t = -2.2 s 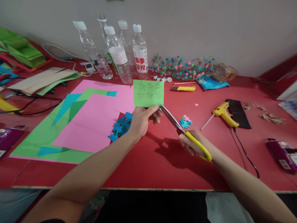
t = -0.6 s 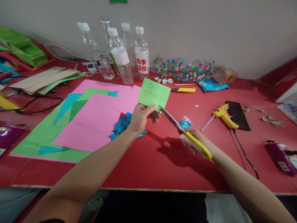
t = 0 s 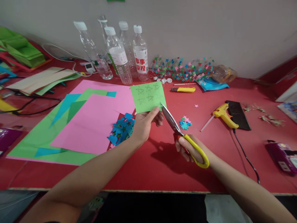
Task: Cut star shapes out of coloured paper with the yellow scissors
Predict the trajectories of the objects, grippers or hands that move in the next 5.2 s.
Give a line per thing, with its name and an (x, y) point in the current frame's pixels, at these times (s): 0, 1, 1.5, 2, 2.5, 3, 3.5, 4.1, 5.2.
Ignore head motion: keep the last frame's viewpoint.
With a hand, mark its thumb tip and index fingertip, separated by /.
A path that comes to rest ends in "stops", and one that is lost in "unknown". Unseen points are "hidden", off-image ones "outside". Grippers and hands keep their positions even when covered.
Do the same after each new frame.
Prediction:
green paper with drawn stars: (148, 97) (149, 99) (148, 98) (150, 95) (155, 95) (161, 99) (164, 93) (169, 100) (170, 100)
left hand: (159, 107)/(161, 116) (161, 108)/(162, 118) (160, 108)/(162, 117) (158, 107)/(160, 115) (158, 106)/(158, 110) (157, 110)/(155, 114) (162, 110)/(162, 115) (159, 108)/(157, 115) (158, 107)/(157, 114)

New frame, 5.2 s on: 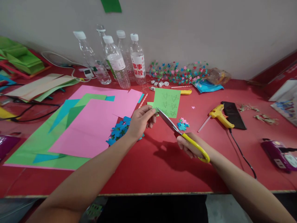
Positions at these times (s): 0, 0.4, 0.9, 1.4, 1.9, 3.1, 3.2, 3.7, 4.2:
green paper with drawn stars: (166, 102) (166, 103) (166, 102) (161, 97) (157, 97) (165, 99) (165, 99) (167, 106) (166, 110)

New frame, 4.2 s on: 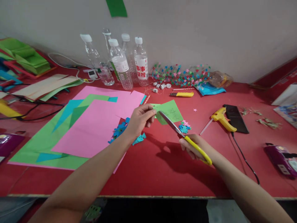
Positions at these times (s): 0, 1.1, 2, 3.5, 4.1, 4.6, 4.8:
green paper with drawn stars: (169, 112) (167, 114) (167, 115) (168, 116) (173, 110) (171, 104) (171, 105)

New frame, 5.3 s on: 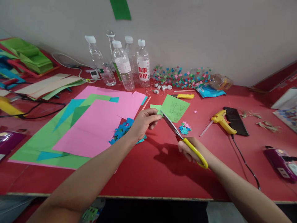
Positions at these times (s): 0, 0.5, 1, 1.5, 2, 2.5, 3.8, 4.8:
yellow-handled scissors: (182, 139) (182, 138) (189, 129) (189, 131) (184, 133) (193, 129) (186, 139) (186, 139)
green paper with drawn stars: (174, 108) (173, 109) (160, 123) stops
small green paper star: hidden (161, 113) (156, 115) (176, 142) (175, 145) (179, 137) (162, 114) (162, 113)
left hand: (162, 115)/(157, 120) (163, 116)/(162, 118) (157, 117)/(153, 120) (175, 145)/(171, 146) (174, 146)/(170, 147) (178, 140)/(176, 140) (160, 115)/(160, 118) (161, 115)/(161, 118)
right hand: (175, 142)/(182, 153) (175, 142)/(182, 152) (180, 133)/(184, 145) (178, 140)/(181, 143) (177, 144)/(181, 146) (180, 137)/(183, 141) (179, 145)/(187, 151) (179, 143)/(185, 152)

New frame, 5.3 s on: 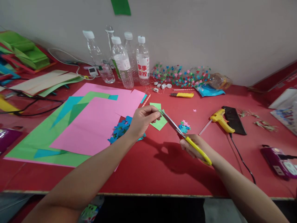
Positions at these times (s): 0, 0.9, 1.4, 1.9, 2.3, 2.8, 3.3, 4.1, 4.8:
yellow-handled scissors: (185, 137) (185, 137) (184, 136) (184, 136) (184, 136) (182, 138) (180, 138) (207, 116) (205, 116)
small green paper star: (161, 112) (161, 112) (161, 112) (162, 111) (161, 112) (161, 111) (161, 110) (174, 125) (191, 131)
left hand: (161, 113)/(159, 117) (161, 113)/(160, 117) (159, 112)/(159, 115) (161, 113)/(159, 115) (160, 114)/(158, 117) (160, 112)/(159, 116) (161, 112)/(159, 118) (171, 125)/(168, 127) (184, 132)/(180, 128)
right hand: (177, 142)/(185, 149) (176, 141)/(185, 148) (175, 142)/(183, 149) (179, 140)/(181, 151) (177, 141)/(183, 150) (174, 140)/(180, 151) (173, 140)/(177, 152) (200, 112)/(197, 123) (197, 114)/(195, 124)

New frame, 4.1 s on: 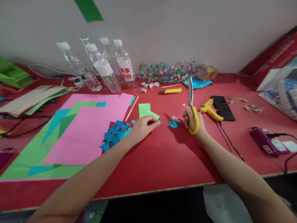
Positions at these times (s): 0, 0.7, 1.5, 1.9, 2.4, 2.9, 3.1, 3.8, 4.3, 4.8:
yellow-handled scissors: (193, 108) (191, 109) (188, 111) (177, 121) (188, 112) (184, 118) (182, 120) (176, 120) (175, 124) (175, 126)
green paper with drawn stars: (151, 116) (151, 116) (152, 122) (163, 135) (166, 116) (161, 111) (145, 100) (136, 97) (135, 94) (144, 99)
small green paper star: (159, 123) (178, 125) (178, 125) hidden hidden hidden hidden hidden hidden hidden
left hand: (159, 123)/(156, 126) (174, 128)/(171, 124) (150, 118)/(147, 115) (167, 123)/(165, 122) (168, 124)/(166, 125) (165, 117)/(166, 121) (152, 105)/(154, 108) (145, 100)/(146, 101) (144, 100)/(146, 101) (152, 106)/(154, 106)
right hand: (185, 106)/(184, 116) (183, 108)/(183, 118) (179, 112)/(182, 121) (169, 129)/(175, 131) (175, 118)/(178, 128) (174, 120)/(179, 129) (172, 124)/(180, 130) (171, 124)/(182, 126) (168, 131)/(176, 134) (168, 130)/(176, 137)

